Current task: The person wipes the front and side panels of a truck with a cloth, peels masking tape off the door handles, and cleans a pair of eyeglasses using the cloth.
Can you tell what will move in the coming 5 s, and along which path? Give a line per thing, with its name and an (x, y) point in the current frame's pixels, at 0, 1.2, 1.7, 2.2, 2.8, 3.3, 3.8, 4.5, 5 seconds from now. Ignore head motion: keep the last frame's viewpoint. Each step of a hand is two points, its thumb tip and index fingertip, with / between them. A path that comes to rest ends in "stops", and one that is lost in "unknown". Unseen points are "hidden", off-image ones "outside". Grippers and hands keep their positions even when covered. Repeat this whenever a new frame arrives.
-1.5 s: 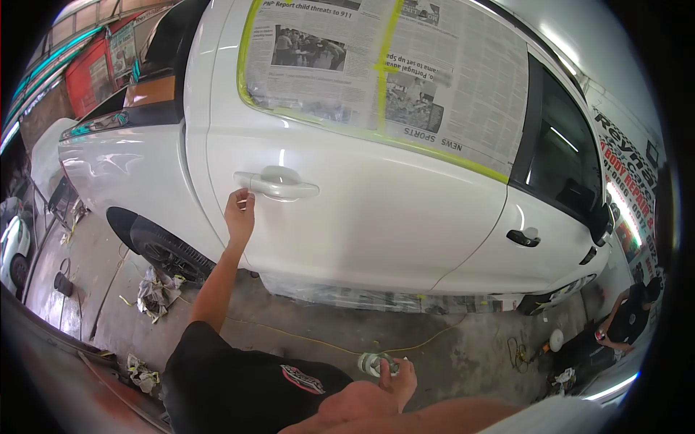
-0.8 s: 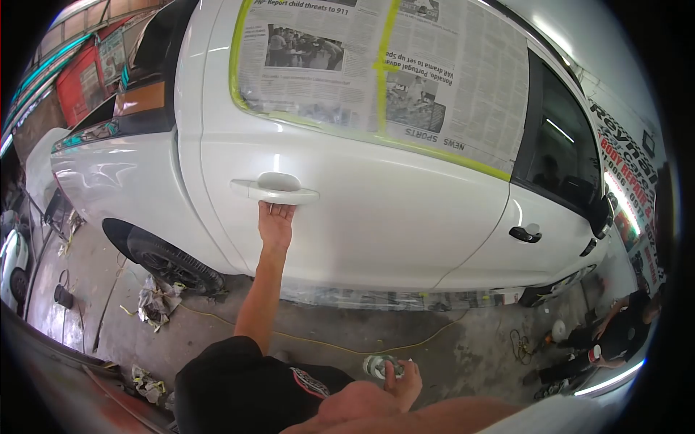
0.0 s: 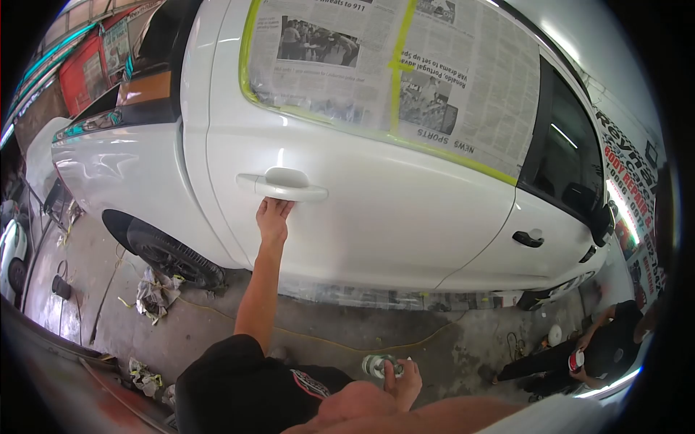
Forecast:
small clear jar with white cloth scrap: (378, 366) (364, 350) (368, 351) (369, 356) (369, 353) (371, 356) (354, 348) (350, 335) (357, 341)
left hand: (271, 194)/(277, 190) (296, 204)/(291, 185) (306, 186)/(304, 188) (306, 182)/(299, 188) (304, 182)/(301, 182) (309, 188)/(309, 185) (285, 180)/(290, 182) (256, 164)/(255, 170) (301, 192)/(303, 187)
right hand: (386, 363)/(400, 363) (372, 349)/(384, 347) (372, 351)/(385, 350) (375, 355)/(388, 354) (373, 352)/(385, 350) (371, 355)/(382, 356) (359, 347)/(372, 345) (355, 333)/(367, 331) (361, 340)/(373, 337)

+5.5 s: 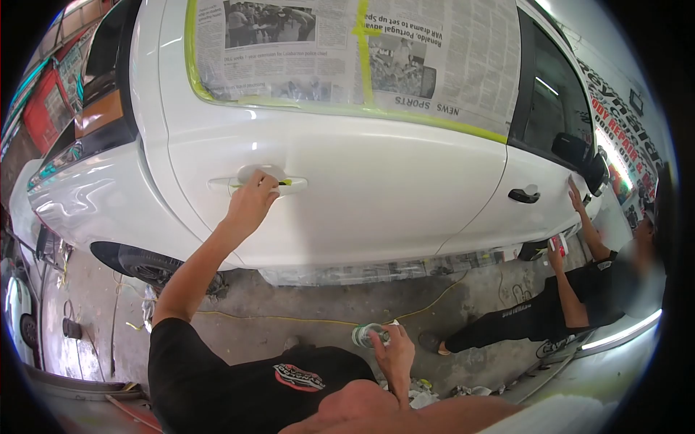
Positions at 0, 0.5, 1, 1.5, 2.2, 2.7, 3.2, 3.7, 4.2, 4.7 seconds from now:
small clear jar with white cloth scrap: (368, 335) (372, 336) (366, 338) (364, 340) (373, 337) (374, 337) (360, 331) (348, 325) stops
strip of yellow masking tape: hidden hidden hidden hidden hidden hidden hidden (230, 195) (219, 253) hidden
left hand: (276, 194)/(273, 186) (272, 193)/(264, 187) (267, 193)/(263, 188) (266, 187)/(263, 185) (265, 187)/(265, 185) (265, 203)/(266, 196) (260, 194)/(264, 190) (221, 207)/(221, 205) (213, 230)/(213, 231) (271, 195)/(266, 182)
right hand: (373, 334)/(385, 330) (373, 334)/(386, 330) (368, 337)/(381, 333) (368, 338)/(380, 333) (372, 336)/(384, 332) (378, 336)/(391, 332) (365, 329)/(377, 324) (352, 323)/(365, 317) stops

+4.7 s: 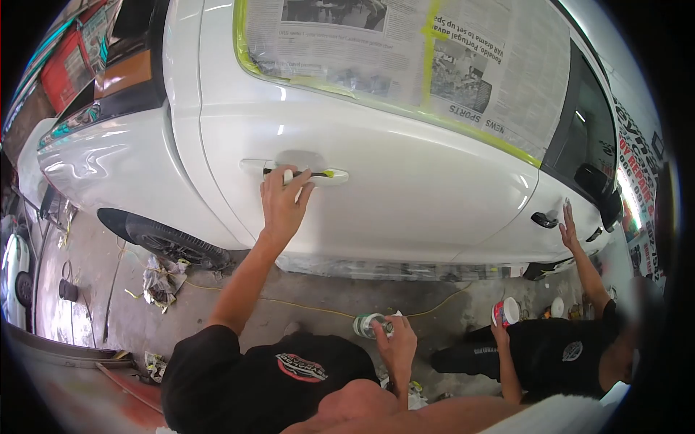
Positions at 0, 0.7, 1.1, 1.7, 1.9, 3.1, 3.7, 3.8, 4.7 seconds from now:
small clear jar with white cloth scrap: (370, 325) (391, 338) (383, 336) (391, 338) (390, 335) (288, 317) (282, 349) (280, 352) (198, 329)
strip of yellow masking tape: (309, 179) (309, 178) (337, 184) (375, 261) (345, 244) (233, 341) (232, 361) (232, 364) hidden
left hand: (311, 185)/(308, 171) (308, 192)/(308, 182) (346, 204)/(346, 201) (373, 245)/(372, 232) (333, 235)/(336, 227) (226, 335)/(227, 334) (219, 354)/(218, 355) (228, 361)/(225, 358) (183, 359)/(183, 364)
right hand: (375, 324)/(388, 319) (390, 337)/(401, 331) (387, 333)/(398, 328) (396, 337)/(408, 334) (395, 333)/(406, 330) (294, 313)/(307, 306) (288, 344)/(299, 337) (286, 348)/(298, 340) (197, 328)/(210, 324)

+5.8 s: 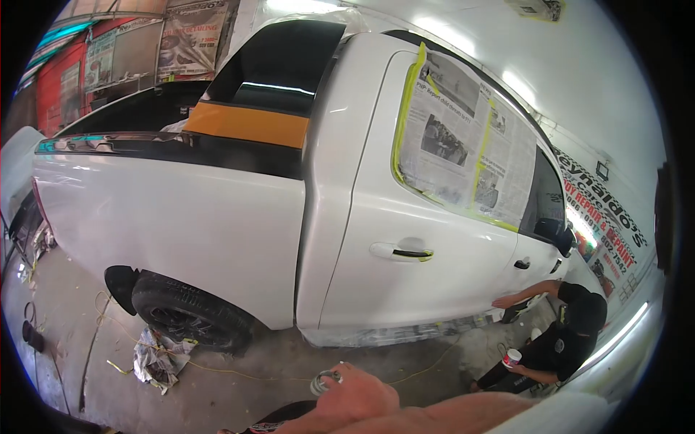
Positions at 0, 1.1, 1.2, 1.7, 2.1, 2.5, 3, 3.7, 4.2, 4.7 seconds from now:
small clear jar with white cloth scrap: (324, 383) (322, 365) (311, 361) (237, 333) (223, 313) (231, 313) (276, 346) (361, 388) (322, 369) (352, 369)
right hand: (322, 379)/(332, 372) (319, 362)/(328, 356) (308, 357)/(318, 352) (239, 330)/(251, 326) (222, 312)/(233, 310) (227, 311)/(240, 310) (271, 345)/(283, 342) (356, 388)/(365, 385) (321, 371)/(331, 368) (351, 371)/(360, 366)

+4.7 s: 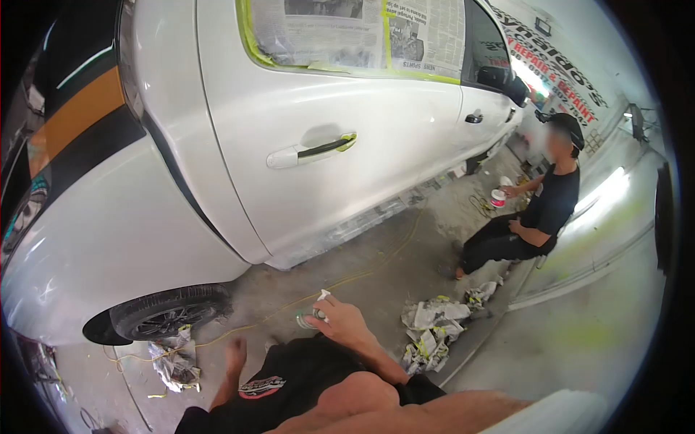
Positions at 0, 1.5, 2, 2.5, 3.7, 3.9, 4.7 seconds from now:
small clear jar with white cloth scrap: (309, 317) (361, 277) (364, 288) (359, 291) (367, 290) (363, 286) (378, 284)
left hand: (244, 340)/(243, 342) (299, 146)/(297, 146) (299, 148)/(302, 144) (299, 142)/(296, 140) (308, 139)/(308, 138) (313, 139)/(312, 139) (358, 145)/(359, 148)
right hand: (309, 320)/(316, 309) (357, 284)/(365, 275) (362, 289)/(370, 280) (361, 293)/(368, 283) (363, 295)/(372, 287) (359, 293)/(368, 286) (372, 289)/(381, 282)

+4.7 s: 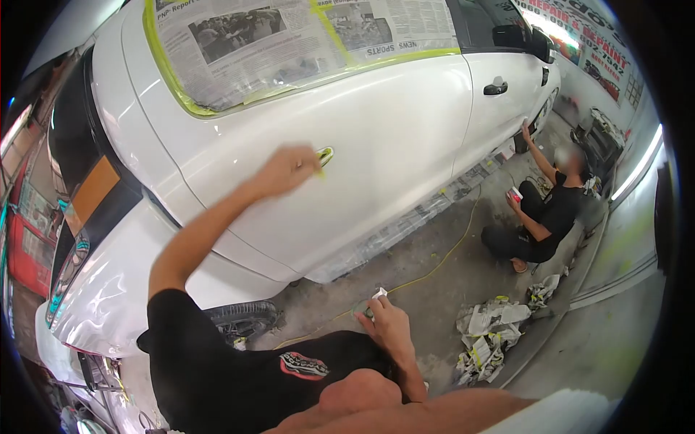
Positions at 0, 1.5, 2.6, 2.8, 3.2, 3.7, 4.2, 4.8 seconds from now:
small clear jar with white cloth scrap: (367, 310) (360, 319) (380, 300) (375, 291) (378, 280) (378, 277) (376, 281) (375, 285)
left hand: (310, 167)/(316, 169) (311, 297)/(321, 303) (263, 167)/(269, 168) (273, 159)/(273, 163) (280, 160)/(289, 162) (279, 167)/(268, 164) (282, 171)/(281, 172) (306, 154)/(306, 154)
right hand: (359, 316)/(370, 308) (359, 322)/(370, 315) (379, 304)/(390, 295) (373, 295)/(385, 287) (375, 284)/(387, 277) (376, 284)/(387, 276) (375, 286)/(385, 279) (376, 288)/(385, 282)

